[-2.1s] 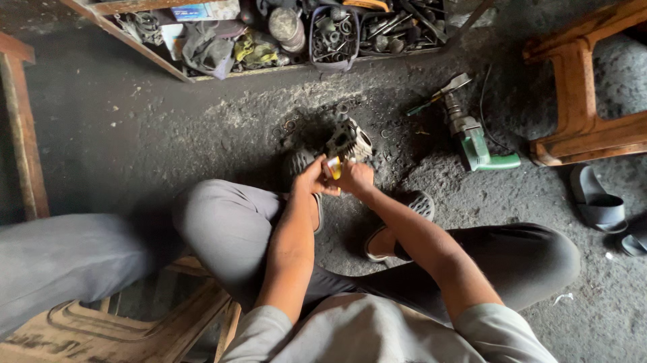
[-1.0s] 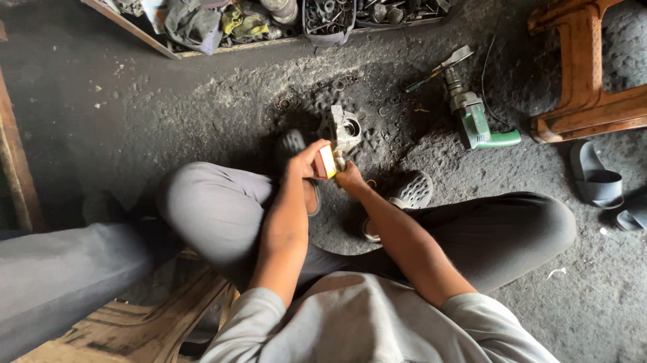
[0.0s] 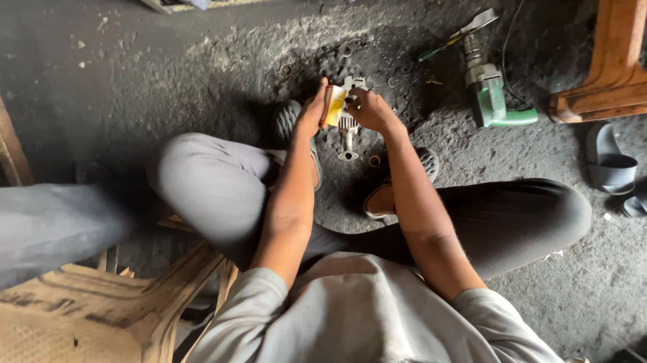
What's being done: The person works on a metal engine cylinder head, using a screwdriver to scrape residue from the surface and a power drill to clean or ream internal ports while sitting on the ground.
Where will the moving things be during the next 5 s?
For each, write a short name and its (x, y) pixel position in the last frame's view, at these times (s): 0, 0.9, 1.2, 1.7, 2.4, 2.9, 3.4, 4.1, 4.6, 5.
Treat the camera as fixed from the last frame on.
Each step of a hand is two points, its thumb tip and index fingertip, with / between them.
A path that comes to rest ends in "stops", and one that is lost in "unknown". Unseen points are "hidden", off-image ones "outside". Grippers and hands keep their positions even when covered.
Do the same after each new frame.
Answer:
small yellow and red box: (334, 106) (342, 116) (342, 117) (343, 115) (385, 108) (399, 112) stops
flat metal scraper blade: (477, 22) (477, 22) (477, 22) (477, 22) (477, 22) (477, 22) (477, 22) (466, 16) (460, 4) (419, 24)
left hand: (323, 80)/(335, 105) (344, 100)/(340, 101) (343, 101)/(339, 104) (343, 100)/(340, 104) (346, 116)/(321, 90) (354, 126)/(320, 100) stops
right hand: (350, 105)/(349, 93) (340, 117)/(352, 91) (338, 117)/(351, 91) (338, 116)/(352, 89) (377, 111)/(397, 108) (415, 73)/(429, 66) (435, 45)/(452, 22) (429, 33)/(447, 21) (443, 24)/(453, 16) (419, 27)/(438, 14)

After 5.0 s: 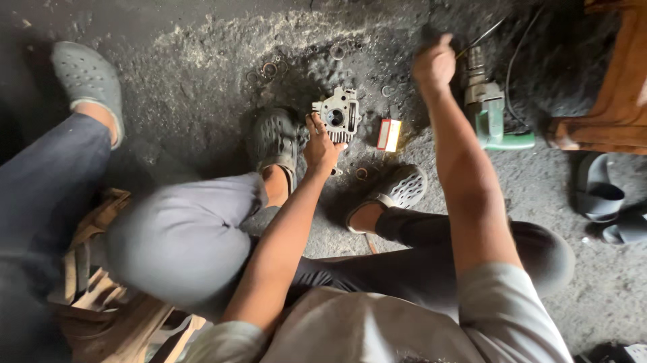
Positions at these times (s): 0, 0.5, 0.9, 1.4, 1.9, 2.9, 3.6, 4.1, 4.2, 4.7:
metal engine cylinder head: (338, 116) (345, 119) (345, 117) (343, 115) (342, 109) stops
flat metal scraper blade: (429, 38) (354, 138) (349, 128) (349, 125) (355, 122) (344, 123) (339, 124) stops
left hand: (346, 144)/(310, 113) (348, 150)/(319, 112) (331, 144)/(319, 117) (341, 147)/(318, 111) (341, 141)/(316, 103) (343, 143)/(318, 105) (341, 131)/(320, 106) stops
right hand: (428, 41)/(452, 30) (360, 142)/(353, 136) (352, 130)/(352, 146) (351, 125)/(347, 125) (356, 120)/(348, 117) (340, 123)/(339, 122) (336, 121)/(337, 120) (333, 128)/(334, 122) (329, 122)/(330, 119) (318, 118)/(333, 124)

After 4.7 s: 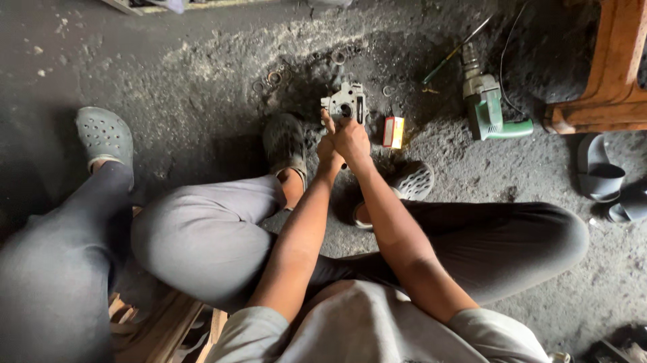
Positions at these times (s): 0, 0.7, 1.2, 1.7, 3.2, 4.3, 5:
flat metal scraper blade: (342, 121) (339, 116) (341, 111) (345, 106) (342, 99) (338, 95) (336, 105)
left hand: (347, 134)/(322, 114) (345, 133)/(323, 112) (349, 133)/(344, 122) (353, 136)/(320, 115) (355, 134)/(328, 116) (353, 134)/(347, 133) (348, 125)/(340, 111)
right hand: (324, 119)/(338, 124) (325, 116)/(336, 116) (324, 118)/(336, 118) (343, 110)/(344, 112) (332, 105)/(338, 97) (325, 111)/(336, 106) (323, 109)/(336, 104)

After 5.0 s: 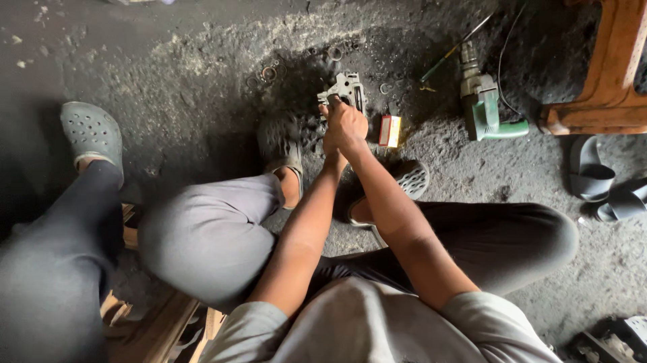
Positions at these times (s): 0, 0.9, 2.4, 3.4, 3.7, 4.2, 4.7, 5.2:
metal engine cylinder head: (343, 97) (336, 101) (340, 102) (340, 103) (341, 106) (339, 100) (337, 89) (341, 121)
flat metal scraper blade: (334, 102) (341, 87) (358, 89) (345, 91) (342, 81) (338, 87) (394, 109) (370, 131)
left hand: (345, 122)/(337, 107) (348, 133)/(316, 111) (351, 130)/(317, 107) (353, 132)/(318, 106) (351, 131)/(317, 106) (355, 130)/(317, 103) (337, 139)/(337, 136) (322, 127)/(308, 125)
right hand: (320, 106)/(333, 100) (337, 98)/(336, 92) (356, 88)/(354, 92) (340, 88)/(350, 88) (339, 87)/(346, 89) (340, 90)/(343, 92) (393, 104)/(391, 105) (363, 127)/(366, 124)

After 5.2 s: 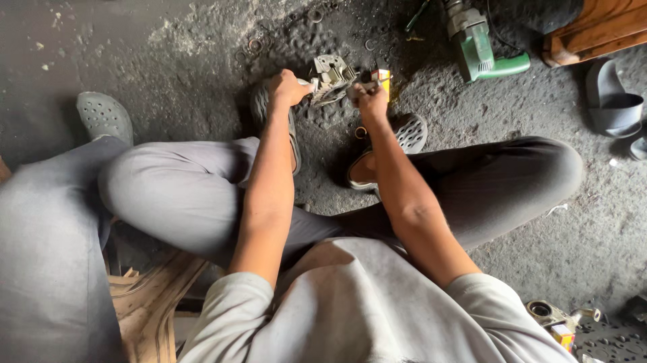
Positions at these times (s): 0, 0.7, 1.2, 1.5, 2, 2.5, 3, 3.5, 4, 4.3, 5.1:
flat metal scraper blade: (365, 88) (349, 91) stops
left hand: (312, 87)/(299, 88) (316, 72)/(297, 80) (316, 73)/(298, 82) (316, 73)/(297, 81) (315, 72)/(298, 82) (315, 72)/(295, 79) (313, 69)/(300, 80) stops
right hand: (357, 84)/(360, 82) (344, 86)/(342, 90) (343, 88)/(341, 89) (343, 86)/(341, 88) (344, 87)/(341, 86) (342, 88)/(339, 89) (341, 89)/(338, 91) (342, 91)/(340, 95) (343, 88)/(339, 92) stops

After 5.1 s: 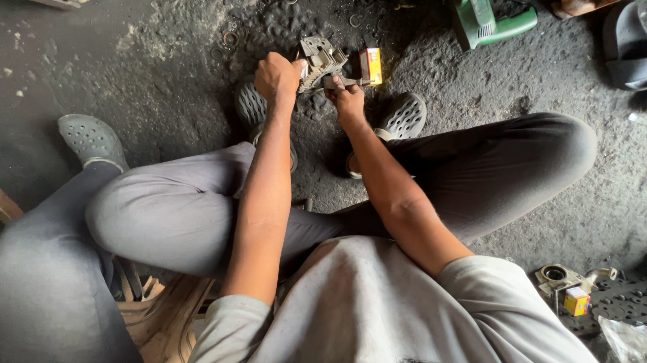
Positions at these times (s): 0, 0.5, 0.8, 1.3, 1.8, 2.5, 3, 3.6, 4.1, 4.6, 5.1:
metal engine cylinder head: (320, 61) (322, 62) (323, 63) (322, 61) (322, 61) (324, 65) (300, 102) (315, 76) (316, 80) stops
flat metal scraper blade: (342, 82) (342, 83) (342, 84) (336, 84) (345, 79) (355, 88) (359, 92) (341, 98) (341, 92) (340, 89) (342, 85)
left hand: (303, 61)/(288, 74) (305, 63)/(285, 71) (305, 63)/(287, 72) (304, 62)/(289, 76) (305, 61)/(287, 71) (300, 66)/(289, 57) (298, 82)/(294, 78) (321, 79)/(313, 57) (324, 86)/(312, 62) (308, 101)/(315, 61) (312, 102)/(316, 64)
right hand: (337, 77)/(334, 79) (336, 78)/(333, 80) (336, 77)/(333, 80) (329, 81)/(326, 83) (333, 77)/(332, 80) (348, 81)/(345, 84) (350, 85)/(348, 91) (330, 100)/(332, 102) (331, 95)/(336, 93) (332, 91)/(335, 90) (339, 89)/(342, 92)

